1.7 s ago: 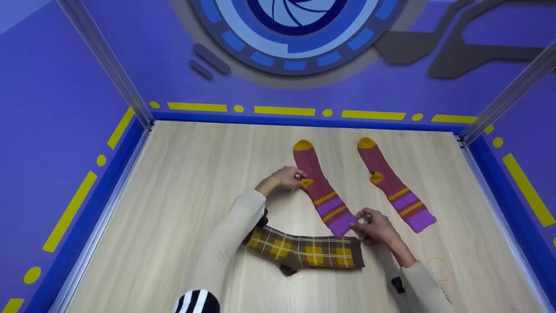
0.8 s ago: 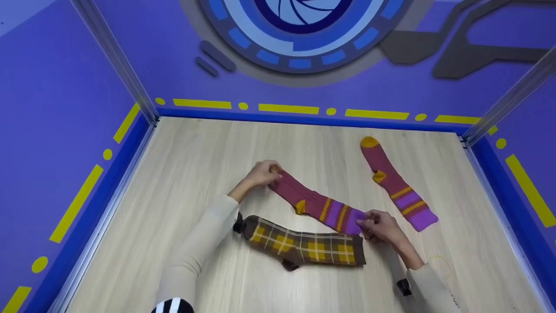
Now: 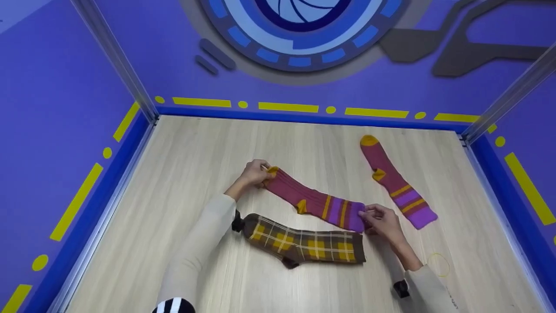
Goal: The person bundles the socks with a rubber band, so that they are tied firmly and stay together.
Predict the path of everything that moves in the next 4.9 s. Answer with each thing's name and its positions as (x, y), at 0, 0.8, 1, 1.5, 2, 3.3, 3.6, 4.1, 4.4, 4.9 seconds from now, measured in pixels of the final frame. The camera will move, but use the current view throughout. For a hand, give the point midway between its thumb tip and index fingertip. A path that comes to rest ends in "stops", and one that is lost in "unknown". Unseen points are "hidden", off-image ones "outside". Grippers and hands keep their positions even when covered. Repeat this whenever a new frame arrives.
maroon sock with purple striped cuff: (313, 201) (316, 201) (315, 208) (309, 236) (305, 244) (306, 235) (307, 235) (311, 235) stops
left hand: (276, 177) (270, 180) (267, 185) (253, 215) (252, 227) (257, 219) (268, 203) (344, 185) (366, 186) (378, 190)
right hand: (363, 214) (374, 207) (376, 211) (372, 235) (362, 243) (361, 237) (367, 237) (401, 224) (409, 222) (409, 222)

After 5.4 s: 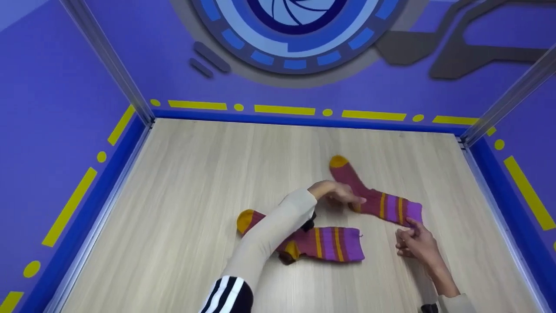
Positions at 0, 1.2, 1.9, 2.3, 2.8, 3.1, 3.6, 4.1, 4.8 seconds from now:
maroon sock with purple striped cuff: (371, 200) (367, 201) (359, 194) (347, 187) (335, 198) (328, 205) (320, 217) (309, 236) (301, 239)
left hand: (360, 207) (328, 178) (316, 170) (303, 164) (291, 164) (283, 171) (272, 183) (259, 202) (248, 221)
right hand: (405, 227) (417, 219) (414, 207) (402, 204) (393, 209) (387, 213) (379, 222) (370, 234) (358, 242)

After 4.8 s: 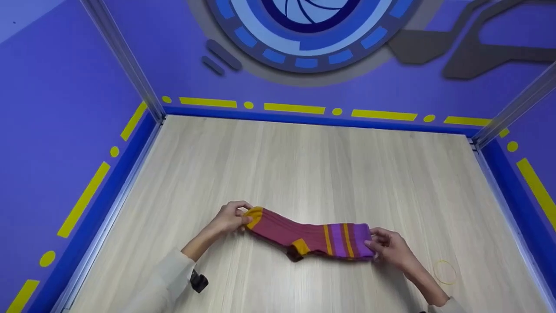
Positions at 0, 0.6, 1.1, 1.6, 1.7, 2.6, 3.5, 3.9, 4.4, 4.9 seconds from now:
maroon sock with purple striped cuff: (310, 237) (310, 237) (310, 237) (310, 235) (310, 233) (310, 219) (309, 219) (309, 220) (313, 217) (314, 225)
brown and yellow plaid sock: (294, 255) (294, 255) (294, 255) (294, 254) (296, 252) (296, 236) stops
left hand: (257, 218) (254, 217) (262, 218) (266, 222) (266, 221) (267, 208) (267, 209) (271, 206) (328, 213) (337, 221)
right hand: (367, 242) (372, 239) (366, 245) (363, 244) (363, 241) (365, 216) (355, 223) (355, 222) (351, 211) (341, 216)

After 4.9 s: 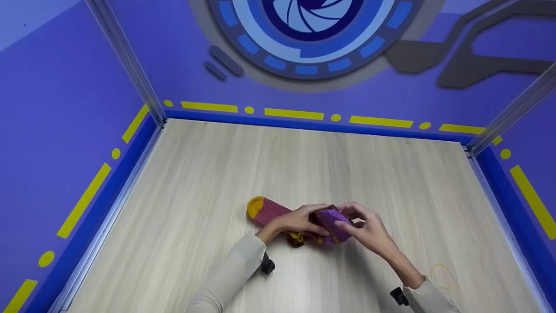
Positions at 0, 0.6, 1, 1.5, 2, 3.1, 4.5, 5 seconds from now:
yellow rubber band: (441, 276) (441, 276) (441, 276) (441, 276) (441, 274) (422, 270) (402, 242) (373, 228)
right hand: (339, 219) (366, 219) (418, 235) (447, 267) (446, 271) (428, 263) (401, 232) (370, 229)

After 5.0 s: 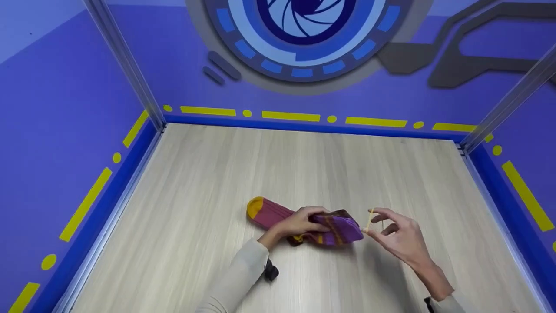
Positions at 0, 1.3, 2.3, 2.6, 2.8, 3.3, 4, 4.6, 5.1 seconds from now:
brown and yellow plaid sock: (295, 241) (298, 243) (297, 242) (336, 217) (343, 217) (346, 216) (295, 249) stops
yellow rubber band: (370, 221) (338, 226) (333, 225) (336, 226) (337, 227) (330, 220) (328, 226) stops
left hand: (334, 227) (336, 226) (328, 226) (329, 222) (329, 221) (331, 218) (328, 224) stops
right hand: (368, 225) (342, 226) (343, 227) (353, 232) (352, 240) (347, 236) (352, 215) (358, 220) (360, 218)

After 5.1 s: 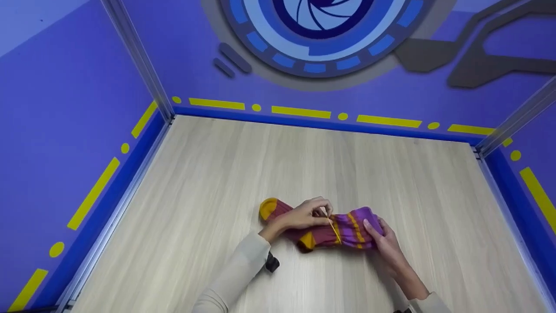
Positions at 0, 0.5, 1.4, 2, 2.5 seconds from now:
maroon sock with purple striped cuff: (321, 234) (322, 231) (324, 230) (320, 217) (318, 197)
brown and yellow plaid sock: (302, 248) (304, 247) (305, 246) (305, 234) (303, 212)
yellow rubber band: (334, 229) (338, 235) (340, 233) (336, 219) (333, 198)
left hand: (333, 223) (301, 215) (274, 213) (270, 206) (270, 186)
right hand: (368, 220) (374, 229) (376, 234) (371, 219) (364, 202)

